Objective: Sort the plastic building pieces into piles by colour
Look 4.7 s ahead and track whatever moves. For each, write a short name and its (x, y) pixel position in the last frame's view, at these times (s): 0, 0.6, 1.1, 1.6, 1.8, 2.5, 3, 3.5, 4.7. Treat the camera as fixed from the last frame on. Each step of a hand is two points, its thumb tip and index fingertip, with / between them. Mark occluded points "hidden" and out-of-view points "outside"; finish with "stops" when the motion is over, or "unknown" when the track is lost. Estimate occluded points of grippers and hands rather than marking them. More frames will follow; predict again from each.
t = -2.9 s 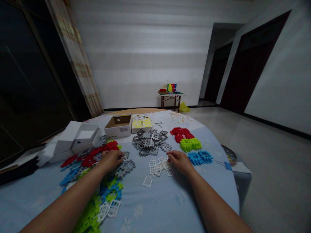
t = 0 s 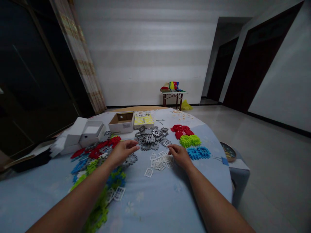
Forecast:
white window piece: hidden hidden hidden hidden hidden hidden (119, 159) (127, 153) hidden
left hand: (140, 147)/(138, 144) (121, 156)/(124, 153) (122, 153)/(123, 152) (141, 147)/(140, 144) (124, 152)/(124, 149) (115, 162)/(116, 163) (124, 158)/(123, 161) (131, 153)/(130, 151) (137, 135)/(134, 139)

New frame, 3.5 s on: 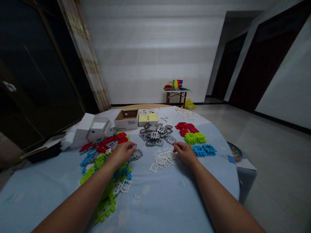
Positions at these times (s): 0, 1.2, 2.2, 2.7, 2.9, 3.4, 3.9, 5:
left hand: (137, 148)/(136, 146) (143, 130)/(140, 135) (137, 160)/(135, 152) (134, 143)/(134, 145) (142, 134)/(140, 139) (138, 142)/(134, 142) (135, 150)/(131, 146) (132, 129)/(130, 128)

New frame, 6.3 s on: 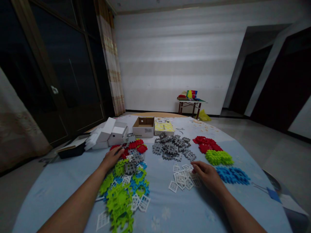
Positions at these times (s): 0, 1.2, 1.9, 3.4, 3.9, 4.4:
red building piece: (142, 149) (142, 149) (151, 146) (204, 149) (207, 138) hidden
right hand: (194, 165)/(191, 165) (192, 164)/(189, 164) (193, 163)/(189, 163) (199, 156)/(200, 144) (210, 137)/(215, 132) (186, 142)/(185, 138)

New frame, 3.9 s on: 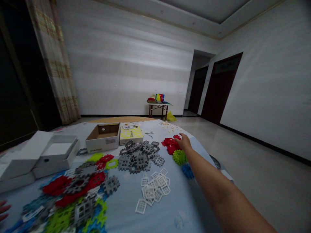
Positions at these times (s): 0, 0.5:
right hand: (176, 139)/(179, 134) (155, 150)/(154, 145)

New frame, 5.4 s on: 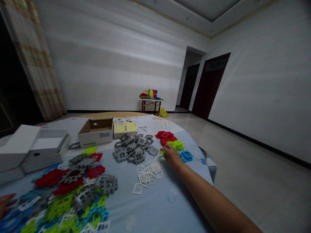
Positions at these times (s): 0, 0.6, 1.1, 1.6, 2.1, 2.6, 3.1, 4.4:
small green ring gear: (162, 152) (161, 158) (178, 139) hidden hidden hidden hidden hidden
grey square building piece: (108, 184) (108, 184) (108, 184) (108, 184) (115, 183) (132, 145) hidden hidden
right hand: (166, 155)/(159, 152) (161, 163)/(162, 154) (177, 141)/(180, 137) (162, 146)/(161, 142) (115, 197)/(109, 180) (132, 153)/(131, 141) (108, 189)/(101, 183) (95, 197)/(90, 186)

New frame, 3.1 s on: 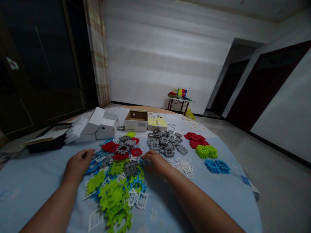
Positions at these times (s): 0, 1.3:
right hand: (146, 167)/(141, 160) (137, 169)/(134, 159)

